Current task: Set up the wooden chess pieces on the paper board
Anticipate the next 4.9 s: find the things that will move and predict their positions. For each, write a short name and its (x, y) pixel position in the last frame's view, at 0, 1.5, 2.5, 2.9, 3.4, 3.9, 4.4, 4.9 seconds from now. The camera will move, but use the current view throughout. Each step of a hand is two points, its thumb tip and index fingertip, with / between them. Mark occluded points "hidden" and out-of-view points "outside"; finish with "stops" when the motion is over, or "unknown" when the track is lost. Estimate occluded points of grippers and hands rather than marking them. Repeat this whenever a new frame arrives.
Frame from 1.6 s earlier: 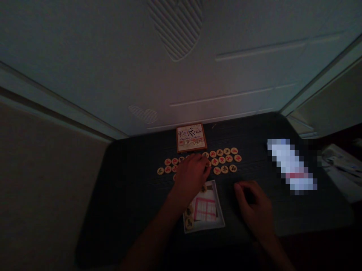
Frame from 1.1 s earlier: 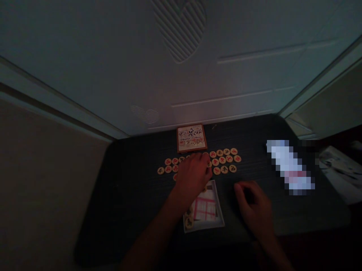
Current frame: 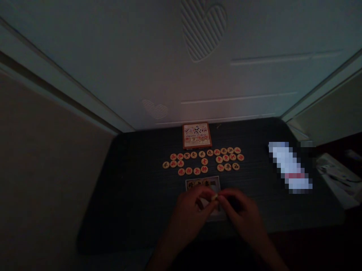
round wooden chess piece with black character: (214, 197) hidden hidden hidden (214, 183) stops
left hand: (217, 202)/(216, 198) (207, 188)/(209, 185) (207, 188)/(210, 185) (208, 188)/(210, 186) (210, 189)/(210, 185) (194, 195)/(192, 189) (205, 188)/(206, 183) (202, 189)/(202, 186)
right hand: (220, 199)/(217, 198) (214, 185)/(212, 187) (216, 181)/(217, 182) (216, 181)/(218, 185) (218, 189)/(215, 180) (218, 190)/(215, 177) (216, 187)/(211, 177) (215, 188)/(211, 177)

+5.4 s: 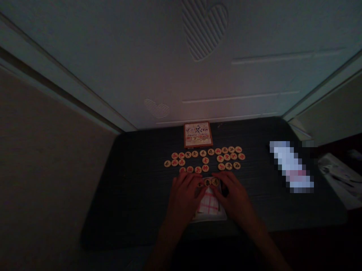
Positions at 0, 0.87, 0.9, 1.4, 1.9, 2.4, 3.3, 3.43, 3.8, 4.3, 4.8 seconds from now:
round wooden chess piece with black character: (167, 163) (168, 164) (168, 164) (163, 167) (168, 178) (203, 194) (217, 193) stops
left hand: (205, 187)/(205, 185) (168, 170)/(167, 160) (168, 170)/(167, 159) (166, 169)/(161, 161) (170, 184)/(168, 178) (203, 201)/(205, 193) (214, 199)/(215, 192) (214, 198)/(216, 193) (216, 197)/(216, 193) stops
right hand: (215, 186)/(212, 176) (232, 188)/(228, 184) stops

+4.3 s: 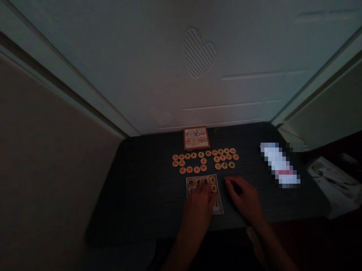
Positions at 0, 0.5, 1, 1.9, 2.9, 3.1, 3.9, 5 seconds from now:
round wooden chess piece with black character: (227, 151) (227, 151) (227, 151) (226, 151) (229, 140) (229, 139) (222, 184) (212, 191)
left hand: (212, 193)/(214, 190) (214, 194)/(214, 191) (210, 194)/(210, 187) (174, 178)/(175, 177) (175, 179)/(175, 178) (175, 178)/(175, 178) (173, 178)/(174, 177) (209, 195)/(211, 191)
right hand: (229, 183)/(224, 181) (228, 184)/(224, 181) (228, 183)/(224, 181) (227, 150)/(224, 147) (228, 142)/(227, 139) (229, 142)/(228, 138) (224, 188)/(219, 186) (222, 190)/(219, 187)

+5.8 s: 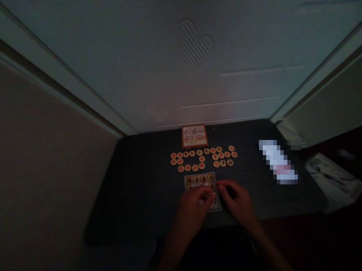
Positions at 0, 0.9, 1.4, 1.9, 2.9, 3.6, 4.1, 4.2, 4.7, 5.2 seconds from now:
round wooden chess piece with black character: (192, 154) (192, 154) (192, 154) (192, 154) (193, 153) (194, 152) (206, 180) (211, 191) (209, 192) (207, 193)
left hand: (213, 196)/(215, 196) (210, 200)/(215, 194) (209, 200)/(215, 195) (189, 176)/(191, 170) (192, 156)/(194, 153) (195, 155)/(196, 154) (205, 185)/(208, 175) (212, 195)/(217, 187) (210, 199)/(217, 195) (192, 198)/(196, 190)
right hand: (219, 188)/(216, 185) (221, 187)/(217, 184) (222, 186)/(218, 183) (222, 186)/(218, 183) (222, 186)/(217, 184) (221, 187)/(217, 185) (223, 188)/(219, 185) (222, 191)/(219, 187) (213, 199)/(211, 190) (208, 199)/(205, 192)

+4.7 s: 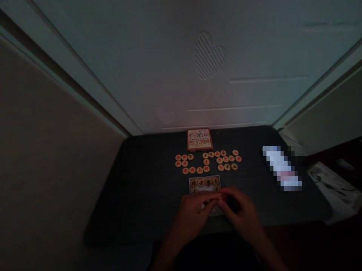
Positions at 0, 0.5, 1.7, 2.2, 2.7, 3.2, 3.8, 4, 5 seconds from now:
round wooden chess piece with black character: (215, 194) (213, 195) (220, 207) stops
left hand: (216, 201)/(224, 197) (198, 199)/(203, 192) (198, 218)/(195, 208) (198, 218)/(195, 207) (198, 218)/(195, 206) (211, 206)/(215, 204) (218, 204)/(219, 202) (214, 203)/(218, 203) (216, 205)/(220, 198)
right hand: (219, 201)/(217, 193) (215, 201)/(211, 194) (221, 210)/(216, 207) (221, 208)/(217, 206) (222, 209)/(217, 208) (234, 194)/(231, 188) (227, 202)/(225, 194) stops

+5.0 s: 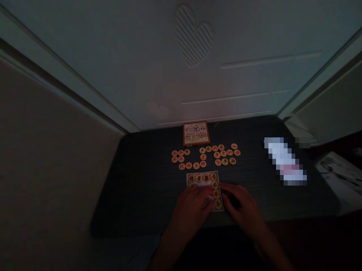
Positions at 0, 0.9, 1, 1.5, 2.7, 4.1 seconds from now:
round wooden chess piece with black character: (203, 151) (202, 150) (202, 150) (199, 150) (196, 178) hidden
left hand: (211, 201)/(216, 194) (201, 149)/(201, 147) (204, 149)/(200, 148) (201, 151)/(198, 150) (200, 181)/(200, 175) (211, 202)/(215, 200)

